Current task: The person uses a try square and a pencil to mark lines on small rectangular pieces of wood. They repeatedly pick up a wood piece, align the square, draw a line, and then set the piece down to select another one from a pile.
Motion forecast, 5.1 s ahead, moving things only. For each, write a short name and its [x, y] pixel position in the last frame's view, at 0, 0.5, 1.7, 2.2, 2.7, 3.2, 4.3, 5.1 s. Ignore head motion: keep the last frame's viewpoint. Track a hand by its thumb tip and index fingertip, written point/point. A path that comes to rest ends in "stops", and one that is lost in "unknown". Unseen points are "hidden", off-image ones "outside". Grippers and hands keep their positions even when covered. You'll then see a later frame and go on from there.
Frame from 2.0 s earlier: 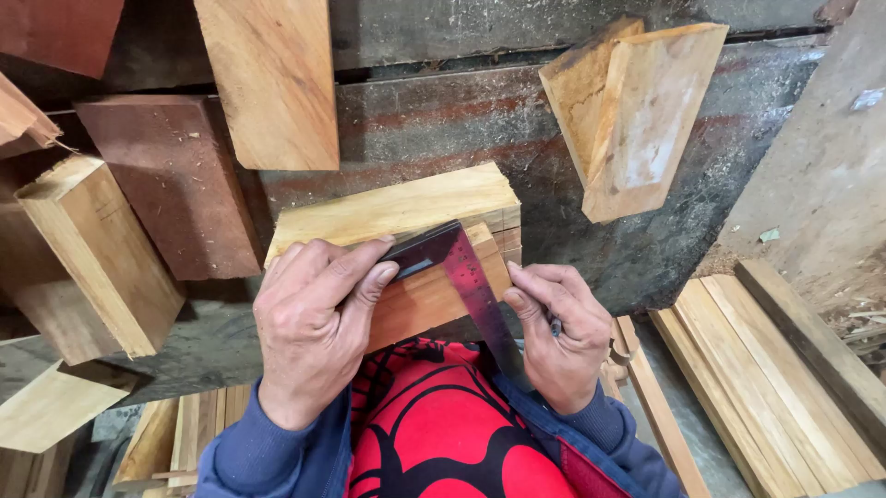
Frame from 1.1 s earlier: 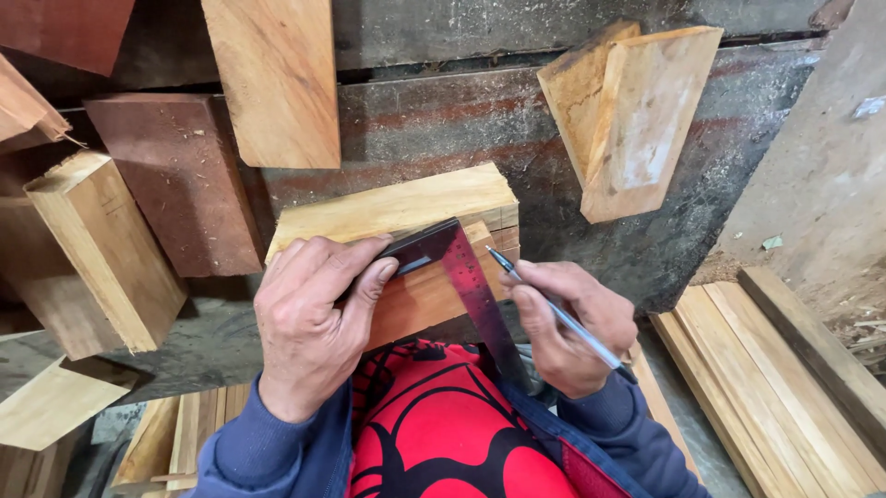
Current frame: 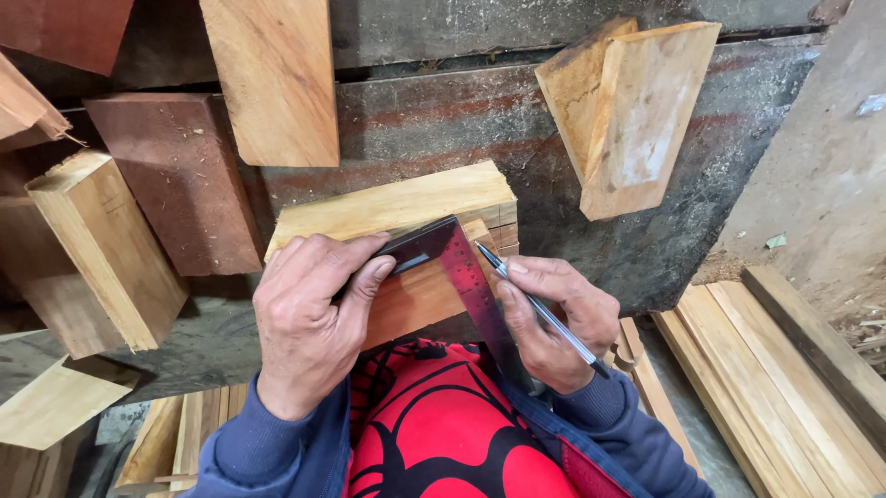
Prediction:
metal try square with black handle: [454, 252] [455, 253] [457, 258] [455, 273] [456, 289] [439, 312] [630, 232] [626, 234]
ballpoint pen: [541, 308] [539, 310] [558, 373] [541, 308] [547, 269] [583, 329] [635, 306] [631, 313]
orange-brown wood block: [422, 285] [423, 287] [422, 299] [414, 328] [409, 350] [408, 394] [506, 93] outside
left hand: [384, 260]/[383, 240] [389, 261]/[386, 242] [391, 262]/[385, 247] [389, 273]/[388, 257] [386, 287]/[393, 267] [329, 328]/[347, 304] [529, 251]/[475, 110] outside
right hand: [503, 286]/[513, 276] [500, 287]/[508, 275] [515, 335]/[516, 335] [505, 287]/[501, 292] [500, 270]/[502, 264] [546, 318]/[537, 299] [621, 293]/[638, 288] [620, 303]/[635, 295]

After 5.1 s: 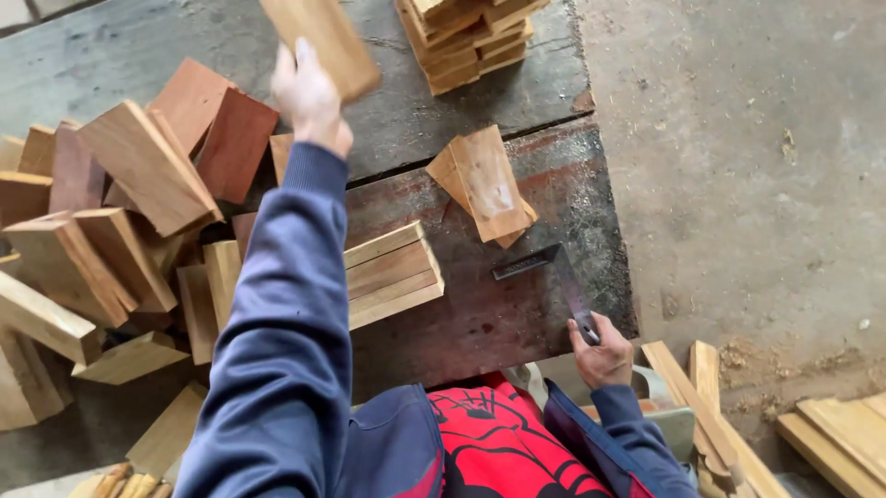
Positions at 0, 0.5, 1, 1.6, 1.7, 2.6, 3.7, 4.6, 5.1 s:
metal try square with black handle: [558, 266] [546, 267] [524, 273] [560, 272] [554, 272] [550, 265] [561, 279] [503, 372] outside
ballpoint pen: [587, 332] [585, 311] [550, 271] [620, 321] [609, 322] [566, 308] [591, 302] [538, 408] outside
orange-brown wood block: [318, 35] [381, 149] [408, 8] outside [285, 22] [396, 67] hidden hidden hidden
pale wood block with reddish streak: [392, 302] [392, 302] [392, 302] [392, 302] [392, 302] [392, 302] [387, 310] [308, 381] [321, 385]
left hand: [298, 44]/[305, 32] [355, 158]/[373, 165] [424, 57]/[353, 3] [370, 19]/[288, 34] [343, 26]/[261, 55] [396, 91]/[361, 66] [395, 336]/[381, 314] [290, 423]/[293, 413] outside
right hand: [572, 323]/[586, 316] [570, 302]/[586, 292] [526, 258]/[538, 245] [600, 305]/[604, 299] [591, 310]/[594, 303] [548, 302]/[573, 278] [563, 307]/[578, 298] [501, 400]/[508, 392] outside

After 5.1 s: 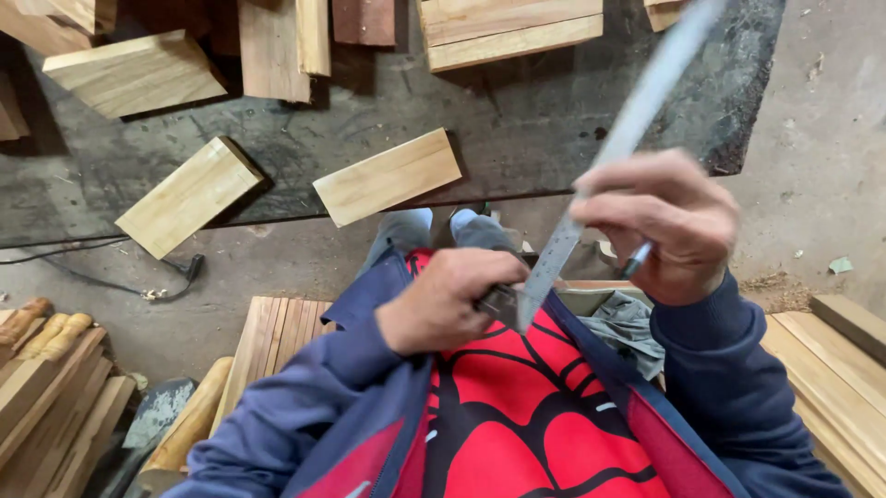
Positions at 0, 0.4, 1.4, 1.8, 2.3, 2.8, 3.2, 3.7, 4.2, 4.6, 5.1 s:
metal try square with black handle: [561, 242] [652, 208] [767, 234] [616, 200] [546, 130] [538, 95] [545, 103] [535, 114] stops
ballpoint pen: [638, 259] [679, 267] [779, 298] [647, 255] [582, 192] [554, 138] [561, 131] stops
pale wood block with reddish streak: [386, 177] [386, 177] [386, 177] [425, 158] [485, 90] [484, 80] [486, 79] [467, 85] stops
bunch of wood blocks side by side: [512, 25] [512, 25] [706, 97] [697, 100] stops
left hand: [497, 295]/[521, 291] [596, 273]/[618, 241] [647, 146]/[683, 74] [452, 181]/[429, 139] [506, 125]/[516, 61] [522, 132]/[553, 80] [538, 125]/[550, 89] [525, 128]/[534, 100] stops
right hand: [583, 205]/[575, 208] [620, 246]/[615, 232] [727, 271]/[759, 267] [616, 237]/[620, 230] [553, 178]/[556, 176] [540, 119]/[532, 122] [545, 117]/[538, 115] stops

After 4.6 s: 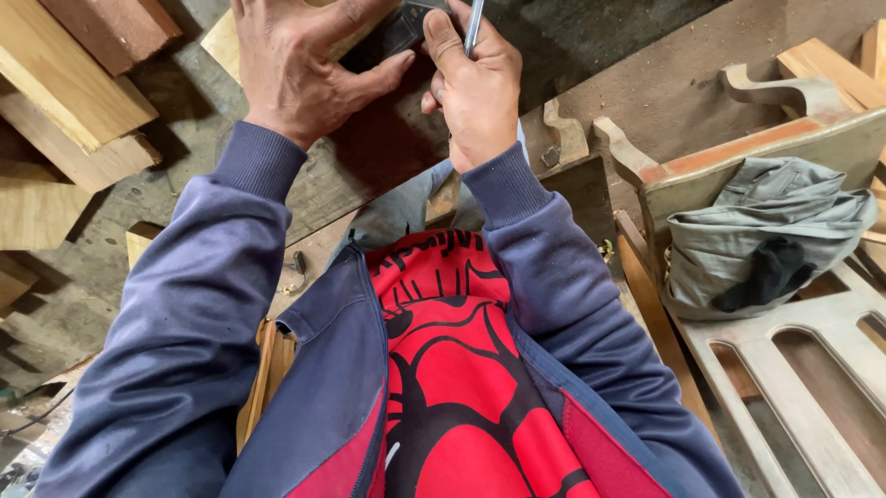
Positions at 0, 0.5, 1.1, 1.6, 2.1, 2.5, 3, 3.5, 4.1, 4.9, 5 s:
metal try square with black handle: [413, 19] [418, 12] outside outside outside outside outside outside [394, 44] outside outside
ballpoint pen: [473, 28] [476, 23] outside outside outside outside outside outside [526, 89] outside outside
pale wood block with reddish streak: [316, 19] [318, 10] outside outside outside outside outside [275, 127] [178, 50] outside outside
left hand: [405, 50]/outside [407, 48]/outside [394, 51]/outside [392, 37]/outside [390, 32]/outside [385, 30]/outside [326, 65]/outside [284, 90]/[381, 101] [329, 77]/[326, 71] outside outside
right hand: [434, 15]/[427, 4] [437, 19]/[426, 12] outside outside outside outside/[433, 24] outside outside [467, 98]/[465, 106] outside outside

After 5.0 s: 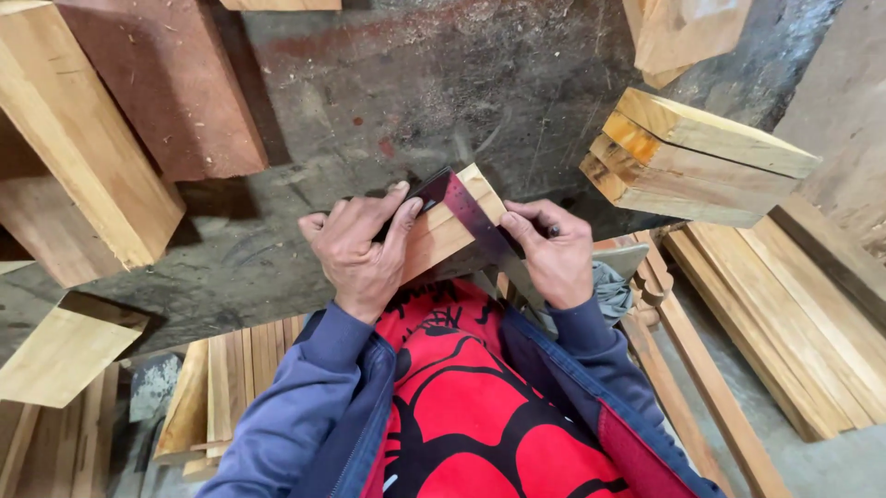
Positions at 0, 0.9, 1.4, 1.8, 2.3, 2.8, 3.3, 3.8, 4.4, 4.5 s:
metal try square with black handle: [460, 201] [462, 198] [462, 199] [462, 197] [465, 199] [463, 204] [465, 208] [467, 208] [595, 385] [642, 418]
ballpoint pen: [545, 230] [552, 228] [553, 229] [553, 227] [542, 231] [510, 235] [533, 270] [557, 294] hidden hidden
pale wood block with reddish streak: [425, 231] [423, 230] [423, 231] [424, 230] [425, 231] [423, 227] [424, 226] [425, 224] [343, 248] [343, 248]
left hand: [418, 201]/[411, 188] [418, 196]/[413, 182] [421, 197]/[414, 184] [424, 195]/[415, 184] [422, 196]/[414, 189] [425, 206]/[414, 197] [424, 207]/[414, 199] [426, 206]/[414, 199] [585, 428]/[579, 417] [631, 468]/[628, 451]
right hand: [504, 210]/[505, 204] [504, 211]/[507, 202] [503, 211]/[508, 202] [503, 210]/[509, 203] [559, 224]/[536, 215] [504, 238]/[507, 229] [527, 273]/[526, 266] [548, 290]/[546, 288] [577, 327]/[586, 354] [589, 338]/[602, 353]

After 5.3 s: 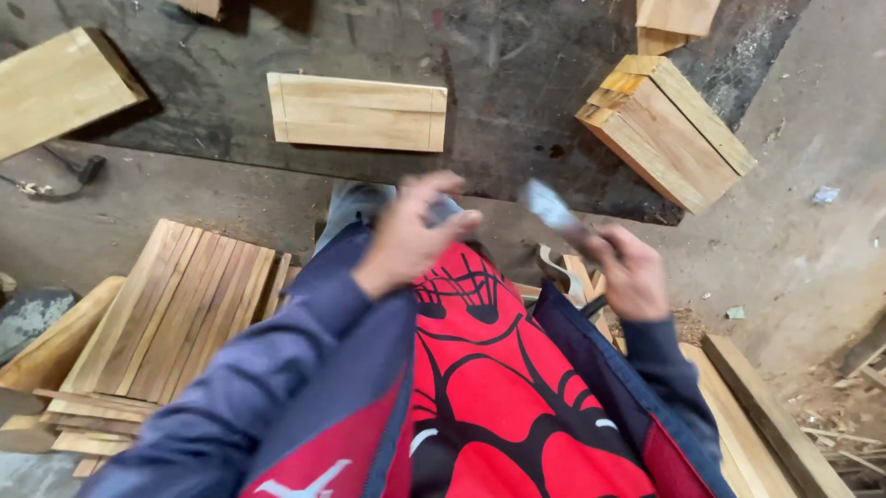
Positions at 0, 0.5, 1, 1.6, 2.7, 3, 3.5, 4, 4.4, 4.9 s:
metal try square with black handle: [581, 238] [522, 167] [516, 168] [513, 164] [568, 185] [573, 183] [572, 187] [571, 181] stops
ballpoint pen: hidden hidden [512, 160] [512, 136] [433, 99] [493, 111] [490, 149] stops
left hand: [481, 218]/[464, 185] [455, 146]/[470, 142] [452, 150]/[466, 145] [452, 149]/[466, 145] [455, 147]/[459, 154] [443, 154]/[455, 146] [445, 154]/[457, 150] [443, 154]/[455, 160] stops
right hand: [586, 238]/[584, 237] [543, 160]/[544, 156] [575, 99]/[534, 134] [542, 113]/[523, 125] [448, 108]/[425, 83] [492, 76]/[474, 93] [457, 123]/[478, 150] stops

